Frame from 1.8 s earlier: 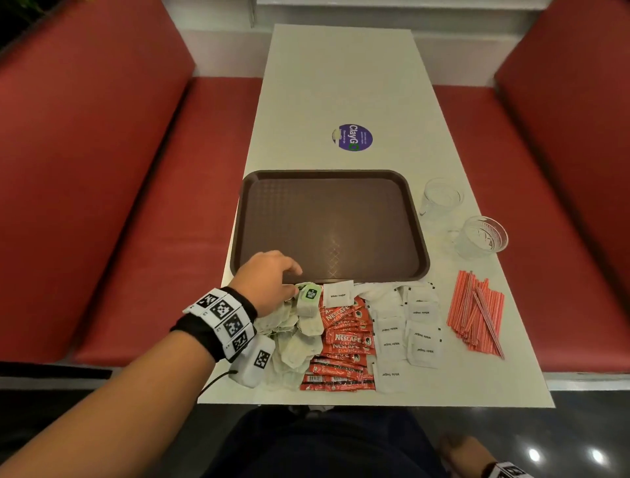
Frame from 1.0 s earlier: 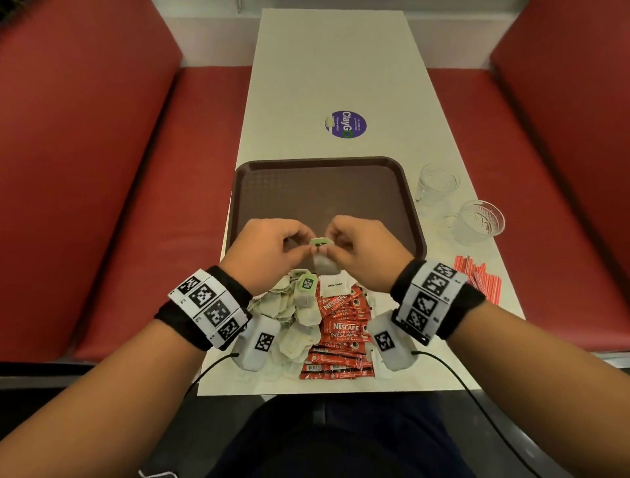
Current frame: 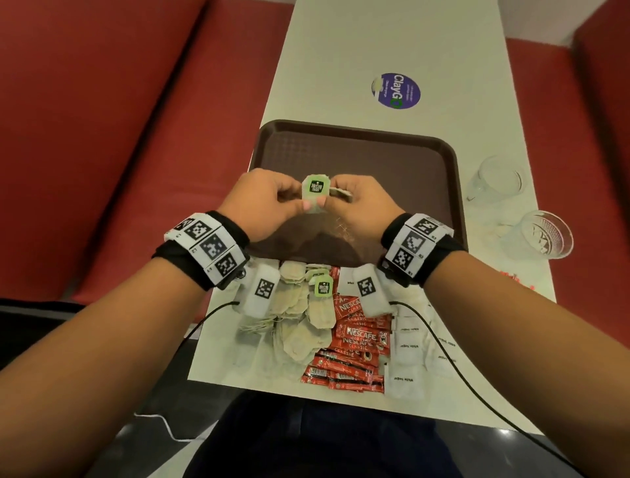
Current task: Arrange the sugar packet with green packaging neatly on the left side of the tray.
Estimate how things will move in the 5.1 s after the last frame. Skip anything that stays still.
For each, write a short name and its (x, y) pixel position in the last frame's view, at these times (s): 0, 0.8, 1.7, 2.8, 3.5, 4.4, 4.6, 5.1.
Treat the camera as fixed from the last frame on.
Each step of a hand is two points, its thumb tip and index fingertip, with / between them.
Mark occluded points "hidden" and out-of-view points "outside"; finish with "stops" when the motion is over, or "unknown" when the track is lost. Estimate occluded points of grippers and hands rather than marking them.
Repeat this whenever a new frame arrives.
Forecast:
green-tagged tea bag: (341, 192) (347, 233) (327, 169) (287, 134) (276, 135) stops
green-tagged tea bag: (315, 190) (277, 138) (281, 128) stops
green-tagged tea bag: hidden hidden hidden hidden (295, 266) (292, 167) (269, 133) (273, 148)
green-tagged tea bag: hidden hidden hidden hidden (313, 260) (319, 186) (323, 175) (323, 177)
left hand: (311, 200)/(310, 193) (267, 135)/(264, 131) (321, 168)/(319, 169) (286, 148)/(284, 146) (294, 271)/(295, 260) (289, 178)/(285, 168) (272, 143)/(258, 133) (272, 154)/(258, 135)
right hand: (317, 199)/(319, 202) (335, 253)/(338, 252) (326, 181)/(332, 182) (321, 296)/(323, 274) (316, 267)/(324, 261) (303, 188)/(307, 179) (318, 180)/(323, 179) (319, 176)/(321, 184)

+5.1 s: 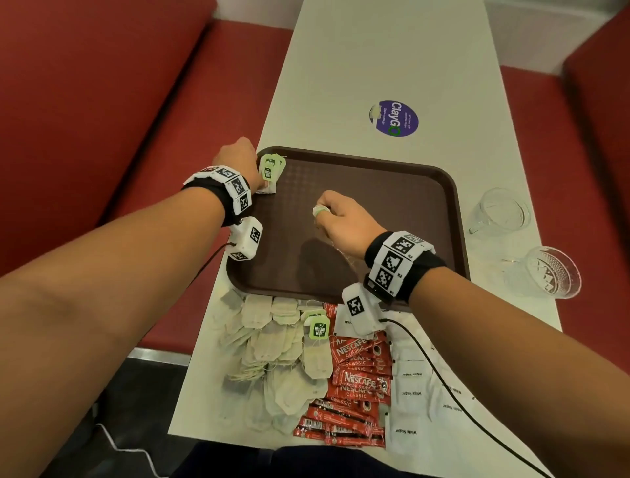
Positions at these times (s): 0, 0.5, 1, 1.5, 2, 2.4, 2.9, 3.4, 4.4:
green-tagged tea bag: (320, 211) (332, 209) (334, 210) (340, 204) (315, 186) (264, 191) (265, 186) (263, 187) (257, 189)
green-tagged tea bag: hidden hidden hidden hidden hidden hidden (311, 311) (318, 268) (291, 262)
left hand: (266, 183)/(253, 163) (295, 178)/(268, 172) (286, 180)/(265, 168) (278, 164)/(266, 157) (314, 192)/(304, 196) (265, 196)/(249, 200) (267, 188)/(245, 174) (288, 202)/(284, 200) (287, 264)/(290, 256)
right hand: (315, 209)/(317, 218) (328, 211)/(328, 217) (329, 211)/(330, 217) (333, 209)/(333, 211) (309, 185)/(309, 197) (308, 289)/(307, 271) (311, 313)/(318, 309) (311, 256)/(322, 264) (291, 267)/(294, 269)

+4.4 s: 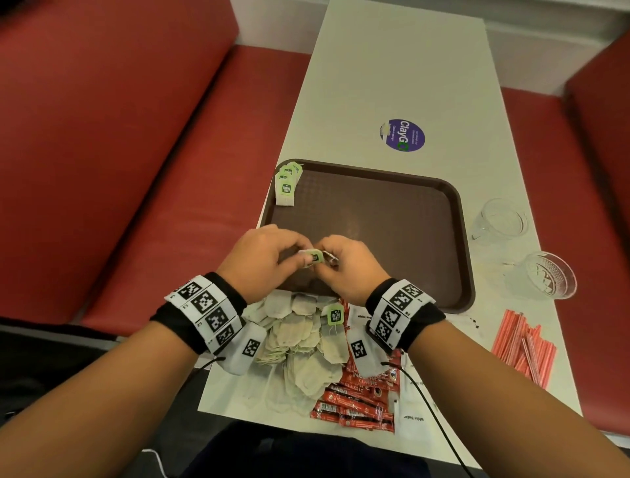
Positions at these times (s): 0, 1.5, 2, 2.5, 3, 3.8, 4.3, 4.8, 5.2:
green-tagged tea bag: (330, 257) (337, 224) (332, 217) (304, 198) (281, 202) (283, 201) (285, 200) (285, 200) hidden
green-tagged tea bag: (334, 315) (334, 315) (334, 315) (334, 315) (330, 301) (326, 250) (320, 257) (278, 216) (280, 209)
left hand: (309, 258)/(312, 252) (299, 194)/(280, 181) (335, 213)/(330, 204) (296, 189)/(301, 189) (275, 189)/(278, 192) (329, 226)/(320, 220) (320, 256)/(319, 250) (277, 212)/(273, 204) (279, 205)/(270, 197)
right hand: (312, 262)/(314, 264) (330, 227)/(334, 228) (326, 215)/(329, 218) (317, 272)/(325, 252) (336, 304)/(340, 301) (325, 249)/(328, 252) (318, 273)/(323, 267) (332, 313)/(326, 312) (331, 290)/(329, 293)

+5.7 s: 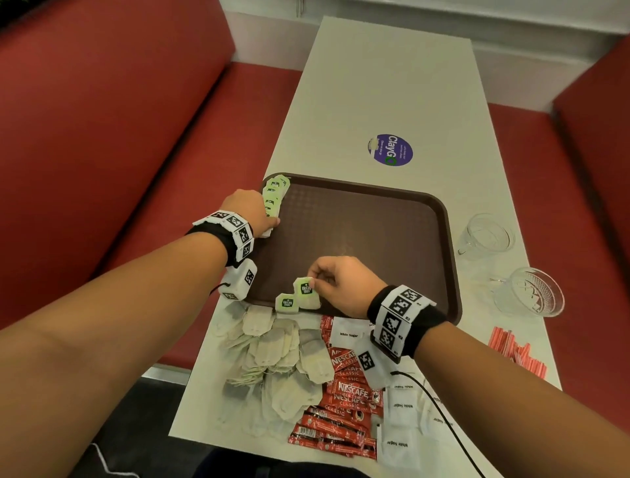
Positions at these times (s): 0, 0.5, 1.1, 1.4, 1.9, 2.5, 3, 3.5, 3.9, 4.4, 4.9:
green-tagged tea bag: (306, 293) (298, 263) (260, 234) (261, 230) (262, 228) (262, 227) (262, 227) hidden hidden hidden hidden
green-tagged tea bag: (286, 304) (285, 319) (282, 311) (293, 299) (294, 289) (285, 268) (258, 250) (260, 240) (261, 237) (261, 232) hidden
green-tagged tea bag: hidden hidden hidden hidden hidden hidden (314, 361) (318, 336) (309, 298) (282, 271) (255, 247)
left hand: (281, 220)/(260, 218) (297, 261)/(295, 257) (259, 229)/(255, 222) (255, 226)/(252, 215) (274, 232)/(259, 224) (280, 263)/(279, 262) (252, 242)/(251, 240) (264, 223)/(257, 225) (285, 227)/(269, 232) (282, 271)/(280, 267) (257, 244)/(247, 241)
right hand: (311, 280)/(310, 284) (303, 253)/(306, 252) (288, 307)/(288, 308) (292, 290)/(296, 290) (296, 279)/(297, 280) (295, 285)/(296, 260) (316, 387)/(311, 363) (309, 322)/(315, 323) (316, 288)/(309, 284) (302, 321)/(301, 304) (317, 385)/(309, 357)

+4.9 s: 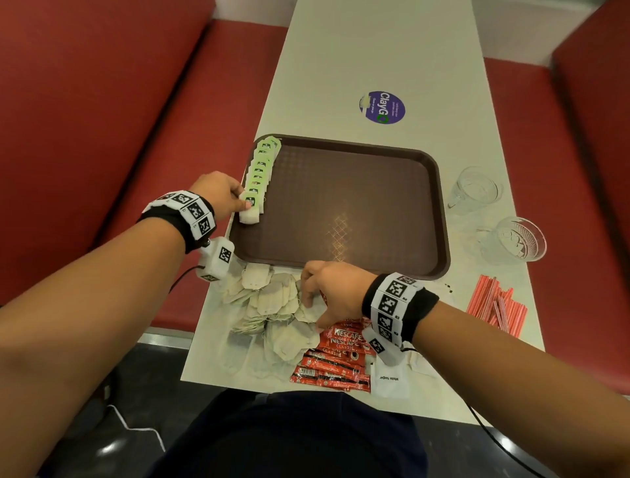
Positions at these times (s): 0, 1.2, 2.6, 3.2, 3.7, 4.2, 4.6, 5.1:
green-tagged tea bag: (309, 307) (281, 236) (250, 210) (250, 210) hidden hidden hidden hidden
green-tagged tea bag: hidden hidden (270, 238) (228, 208) (247, 216) (247, 216) (240, 209) (240, 209)
green-tagged tea bag: hidden hidden (255, 274) (253, 275) (259, 275) (270, 254) (265, 235) (265, 217)
left hand: (251, 206)/(241, 203) (273, 241)/(270, 237) (266, 199)/(261, 198) (232, 204)/(228, 206) (250, 213)/(241, 213) (256, 233)/(253, 217) (270, 200)/(265, 209) (263, 207)/(261, 208)
right hand: (314, 330)/(306, 307) (278, 244)/(281, 228) (285, 230)/(284, 235) (256, 272)/(253, 264) (259, 268)/(251, 269) (272, 247)/(268, 245) (273, 228)/(270, 231) (267, 225)/(274, 228)

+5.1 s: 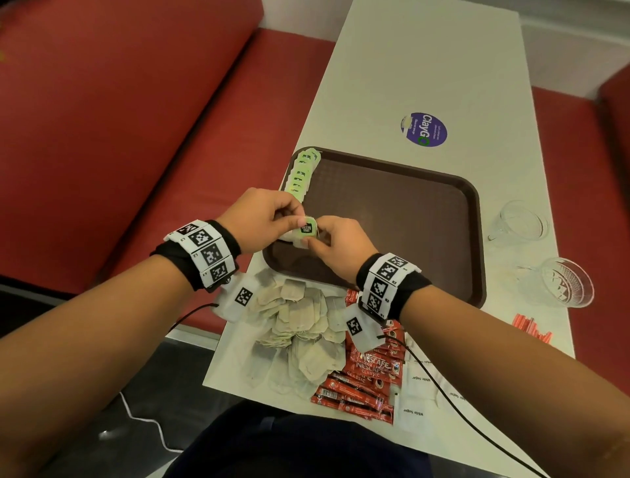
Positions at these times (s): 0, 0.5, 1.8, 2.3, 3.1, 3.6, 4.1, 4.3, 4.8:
green-tagged tea bag: (305, 232) (285, 241) hidden (288, 226) hidden hidden hidden hidden hidden
green-tagged tea bag: (293, 290) (292, 291) (312, 251) (282, 245) (287, 247) hidden hidden hidden hidden
green-tagged tea bag: hidden hidden hidden hidden (305, 291) (304, 269) (283, 244) (284, 246) hidden
left hand: (305, 221)/(302, 222) (286, 228)/(283, 229) (307, 241)/(303, 243) (276, 235)/(274, 234) (301, 236)/(285, 230) (306, 261)/(299, 258) (286, 237)/(285, 233) (292, 231)/(280, 223) (310, 256)/(296, 257)
right hand: (305, 239)/(311, 243) (295, 297)/(291, 291) (309, 254)/(309, 241) (303, 318)/(300, 295) (313, 281)/(312, 282) (313, 269)/(314, 268) (314, 306)/(311, 302) (313, 299)/(310, 299) (329, 274)/(336, 283)

